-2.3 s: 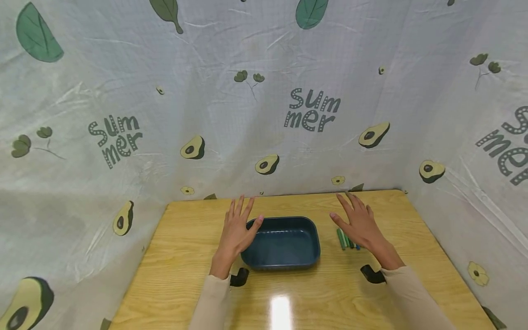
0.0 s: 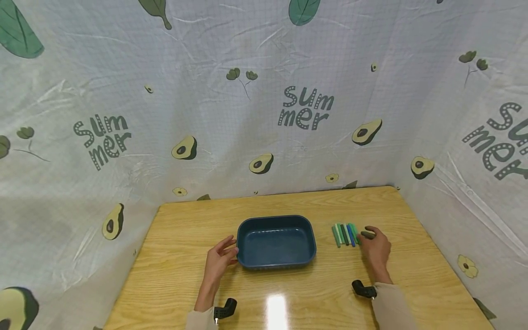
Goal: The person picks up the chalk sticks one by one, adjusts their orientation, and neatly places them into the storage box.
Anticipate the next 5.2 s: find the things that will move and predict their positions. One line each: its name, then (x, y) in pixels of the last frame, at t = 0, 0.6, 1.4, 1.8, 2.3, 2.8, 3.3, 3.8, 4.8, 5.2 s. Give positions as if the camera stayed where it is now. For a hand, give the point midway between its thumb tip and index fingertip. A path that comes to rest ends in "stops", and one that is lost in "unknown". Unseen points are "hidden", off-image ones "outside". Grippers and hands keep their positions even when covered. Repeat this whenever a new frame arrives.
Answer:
green chalk stick: (356, 231) (356, 231) (357, 231) (359, 228) (352, 225) (344, 223) (326, 223) (306, 224) (272, 235) (264, 239)
right hand: (359, 230) (357, 232) (357, 231) (357, 228) (350, 220) (343, 217) (326, 216) (304, 216) (270, 229) (262, 234)

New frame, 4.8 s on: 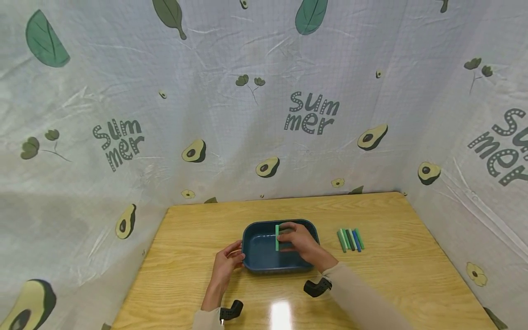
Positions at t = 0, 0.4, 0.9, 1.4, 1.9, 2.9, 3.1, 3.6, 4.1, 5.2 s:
green chalk stick: (277, 237) (269, 241) (262, 244) (260, 250) (260, 250) (251, 254) stops
right hand: (275, 231) (267, 236) (259, 239) (257, 244) (257, 244) (275, 224) (290, 219) (322, 218) (341, 223) (360, 236)

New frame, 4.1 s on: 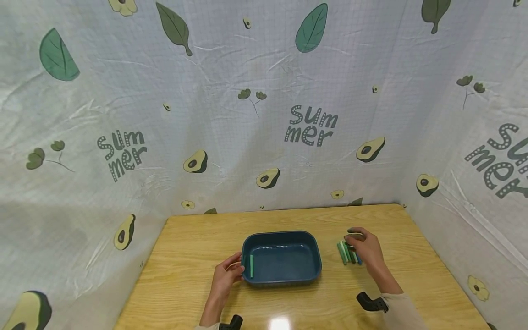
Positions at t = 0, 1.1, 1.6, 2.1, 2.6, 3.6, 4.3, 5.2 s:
green chalk stick: (361, 248) (361, 248) (361, 248) (360, 248) (359, 247) (359, 247) (359, 244) (350, 243)
right hand: (343, 233) (361, 245) (360, 247) (360, 249) (360, 249) (359, 249) (360, 247) (347, 241)

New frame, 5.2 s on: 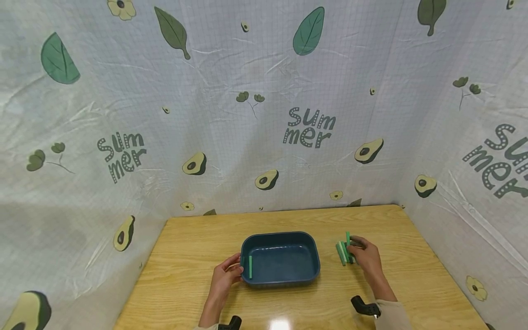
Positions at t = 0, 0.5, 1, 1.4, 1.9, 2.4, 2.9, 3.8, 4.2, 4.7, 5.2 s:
green chalk stick: (348, 244) (339, 238) (329, 236) (316, 235) (295, 241) (276, 248) (270, 254) (262, 261) (253, 267) stops
right hand: (346, 242) (338, 234) (328, 231) (315, 231) (294, 235) (274, 243) (268, 251) (259, 258) (259, 255) (271, 240) (294, 234)

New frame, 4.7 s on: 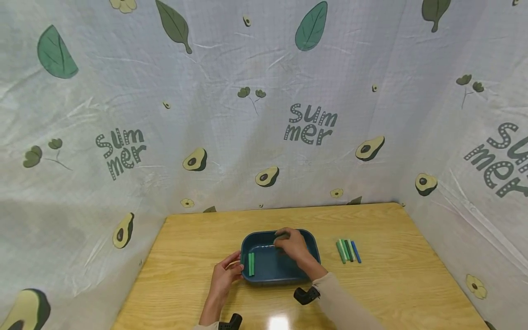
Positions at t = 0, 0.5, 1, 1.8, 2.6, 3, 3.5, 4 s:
right hand: (272, 238) (294, 232) (314, 231) (336, 233) (350, 236) (355, 241) (359, 244) (359, 247)

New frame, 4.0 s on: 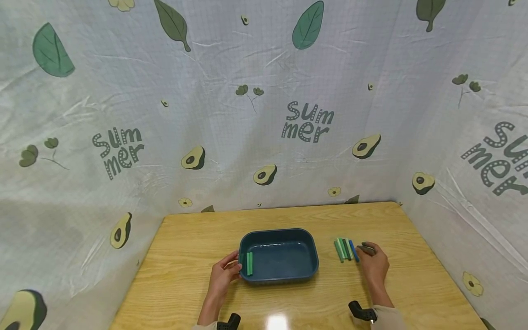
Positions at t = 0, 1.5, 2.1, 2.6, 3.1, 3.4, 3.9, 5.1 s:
blue chalk stick: (354, 250) (354, 248) (353, 248) (353, 247) (352, 247) (355, 246) (357, 245) (354, 237)

